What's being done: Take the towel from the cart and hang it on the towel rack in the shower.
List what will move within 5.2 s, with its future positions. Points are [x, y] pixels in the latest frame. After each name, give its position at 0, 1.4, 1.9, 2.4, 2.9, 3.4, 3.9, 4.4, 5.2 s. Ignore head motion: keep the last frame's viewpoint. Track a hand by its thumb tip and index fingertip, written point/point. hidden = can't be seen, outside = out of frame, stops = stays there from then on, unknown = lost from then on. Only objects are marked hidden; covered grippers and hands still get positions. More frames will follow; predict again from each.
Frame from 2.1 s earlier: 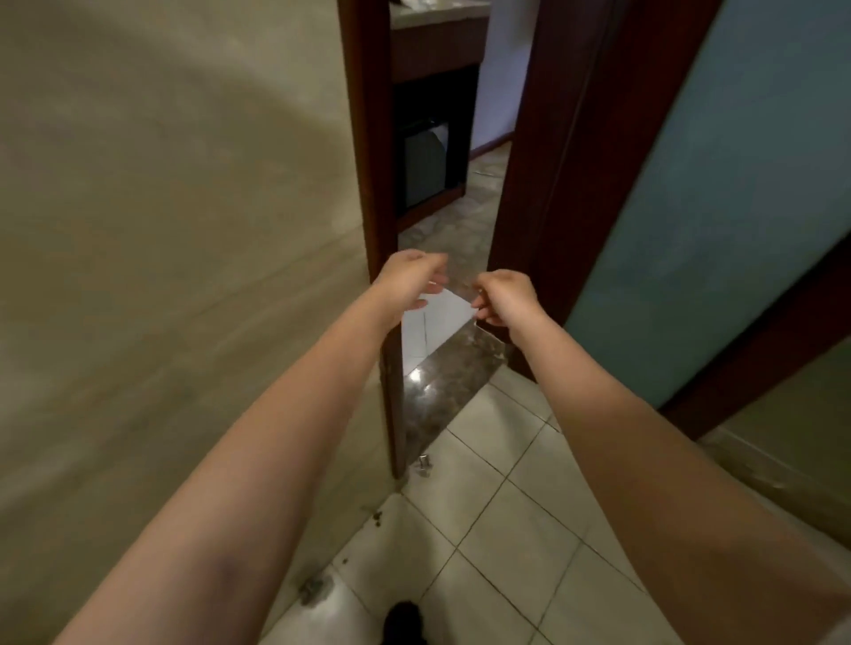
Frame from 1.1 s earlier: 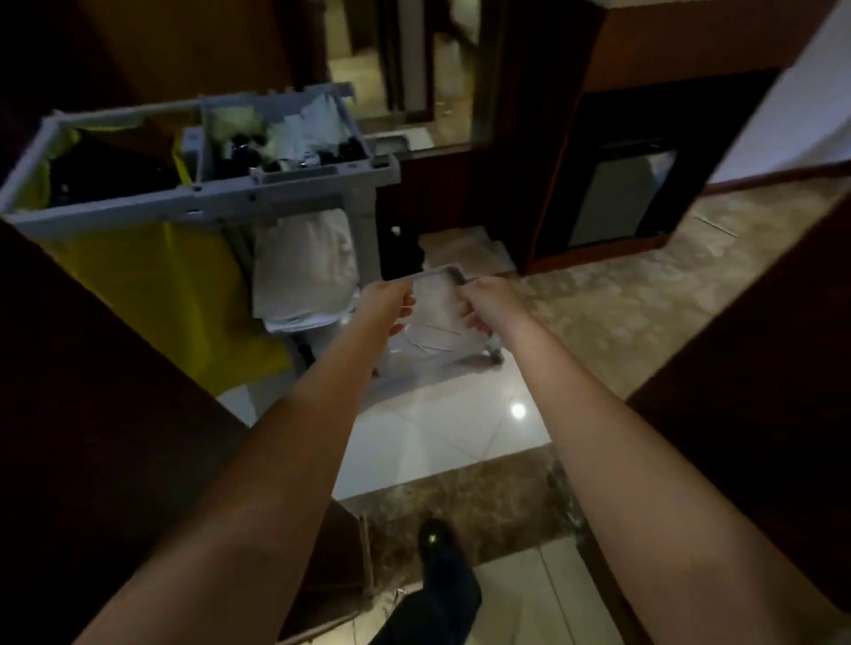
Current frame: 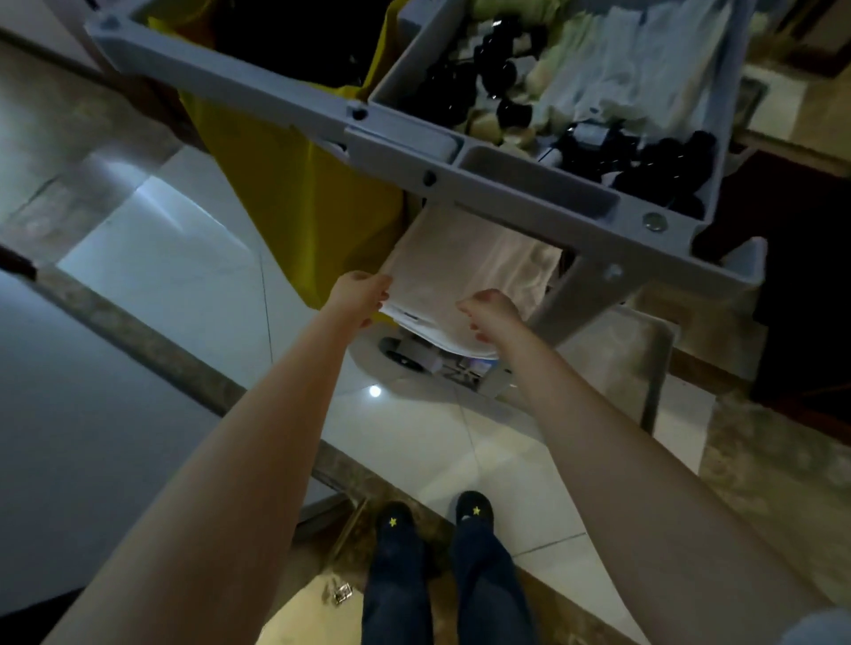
folded white towel: [449, 273] [454, 259] [436, 268] [428, 318] [414, 309] [389, 303] [393, 317] [394, 333] [415, 371]
long white terry towel: [512, 273] [512, 273] [512, 273] [512, 273] [512, 273] [512, 273] [455, 237] [464, 279] [479, 348]
left hand: [390, 275]/[385, 283] [418, 276]/[404, 279] [411, 255]/[392, 265] [416, 314]/[406, 321] [400, 296]/[398, 301] [375, 295]/[373, 297] [380, 298]/[373, 301] [391, 316]/[388, 320] [410, 333]/[414, 343]
right hand: [454, 300]/[463, 303] [458, 261]/[480, 272] [458, 259]/[448, 257] [442, 298]/[459, 303] [467, 276]/[475, 276] [485, 274]/[490, 263] [445, 246]/[460, 237] [467, 341]/[456, 327] [495, 402]/[479, 391]

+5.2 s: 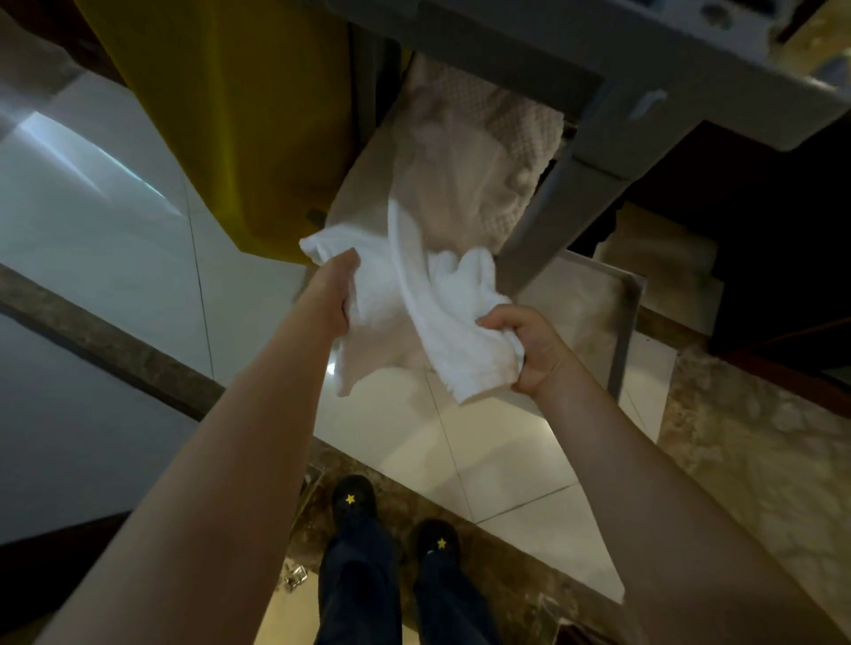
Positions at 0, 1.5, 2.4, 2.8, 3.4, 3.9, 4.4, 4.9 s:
folded white towel: [370, 309] outside hidden hidden hidden hidden hidden hidden

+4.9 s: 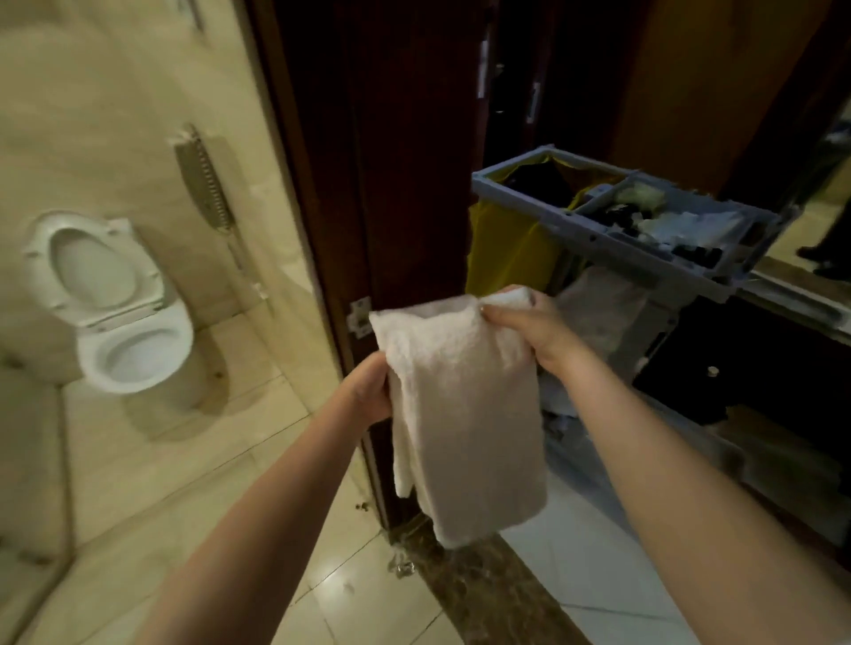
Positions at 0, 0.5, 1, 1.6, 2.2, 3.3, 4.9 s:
folded white towel: [406, 317] [131, 358] outside outside hidden hidden hidden
long white terry towel: [468, 419] [190, 453] outside outside outside outside hidden
left hand: [432, 364]/[433, 371] [108, 399]/[140, 393] outside outside outside outside unknown
right hand: [478, 310]/[488, 297] [163, 361]/[184, 360] outside outside outside outside unknown

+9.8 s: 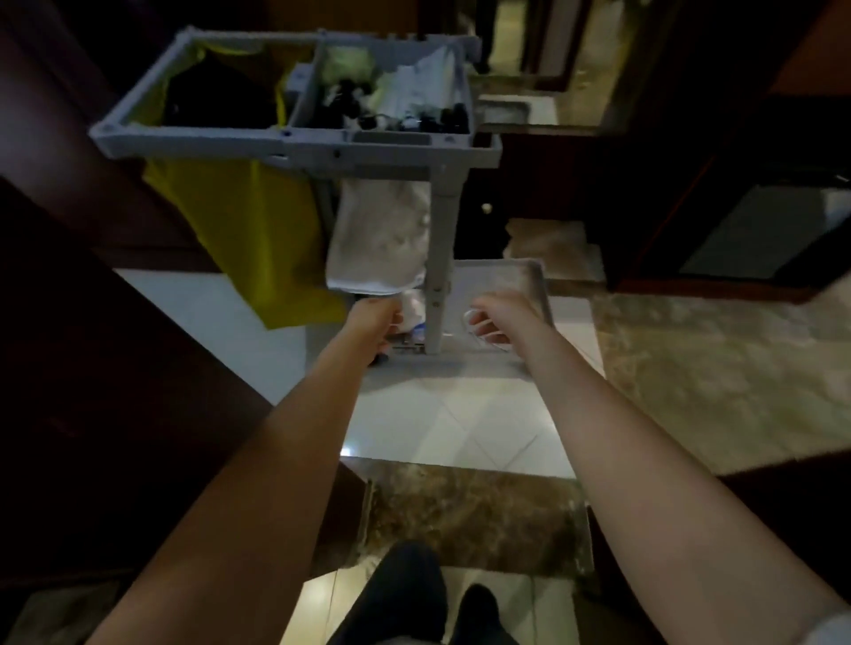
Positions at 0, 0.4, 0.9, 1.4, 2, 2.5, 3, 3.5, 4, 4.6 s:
white embossed bath mat: [382, 233] [382, 233] [382, 233] [385, 227] [364, 240] [352, 246] [348, 256] [369, 273] [397, 351] [367, 570]
left hand: [399, 307]/[404, 311] [337, 259]/[339, 262] [361, 261]/[350, 284] [375, 252]/[373, 262] [317, 259]/[323, 262] [301, 264]/[298, 271] [299, 255]/[294, 266] [314, 251]/[312, 264] [331, 325]/[322, 334] [300, 557]/[295, 528]
right hand: [471, 299]/[470, 314] [389, 253]/[391, 255] [384, 259]/[389, 250] [391, 252]/[393, 259] [386, 256]/[413, 268] [378, 265]/[377, 275] [377, 256]/[385, 270] [390, 257]/[399, 273] [418, 311]/[417, 319] [394, 454]/[403, 460]

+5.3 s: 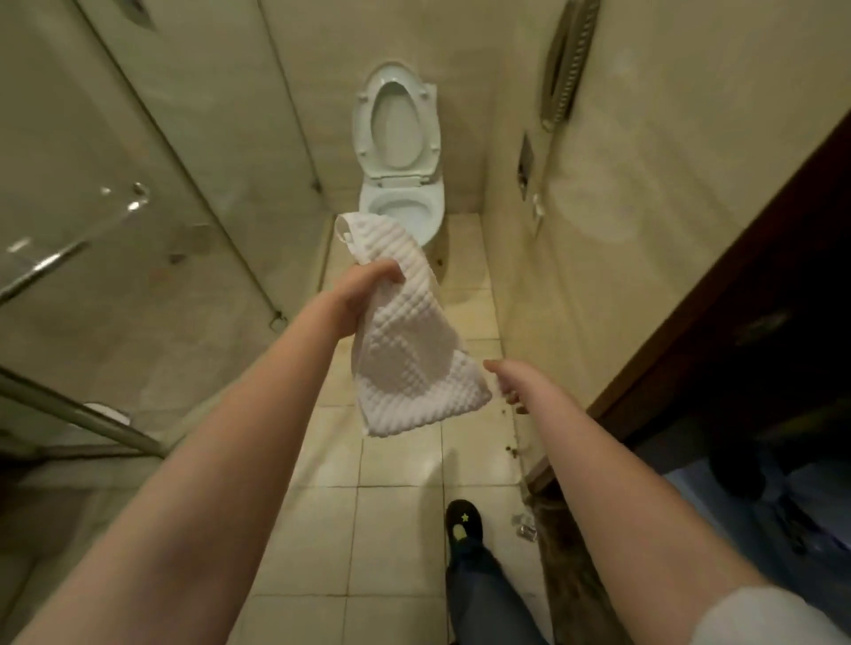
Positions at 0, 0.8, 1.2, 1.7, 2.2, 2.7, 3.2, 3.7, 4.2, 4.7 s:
white embossed bath mat: [406, 339] [321, 148] [313, 29] outside outside outside outside outside outside outside
left hand: [402, 280]/[411, 276] [305, 48]/[310, 43] outside outside outside outside outside outside outside outside
right hand: [484, 361]/[491, 381] [332, 79]/[326, 82] outside outside outside outside outside outside outside outside

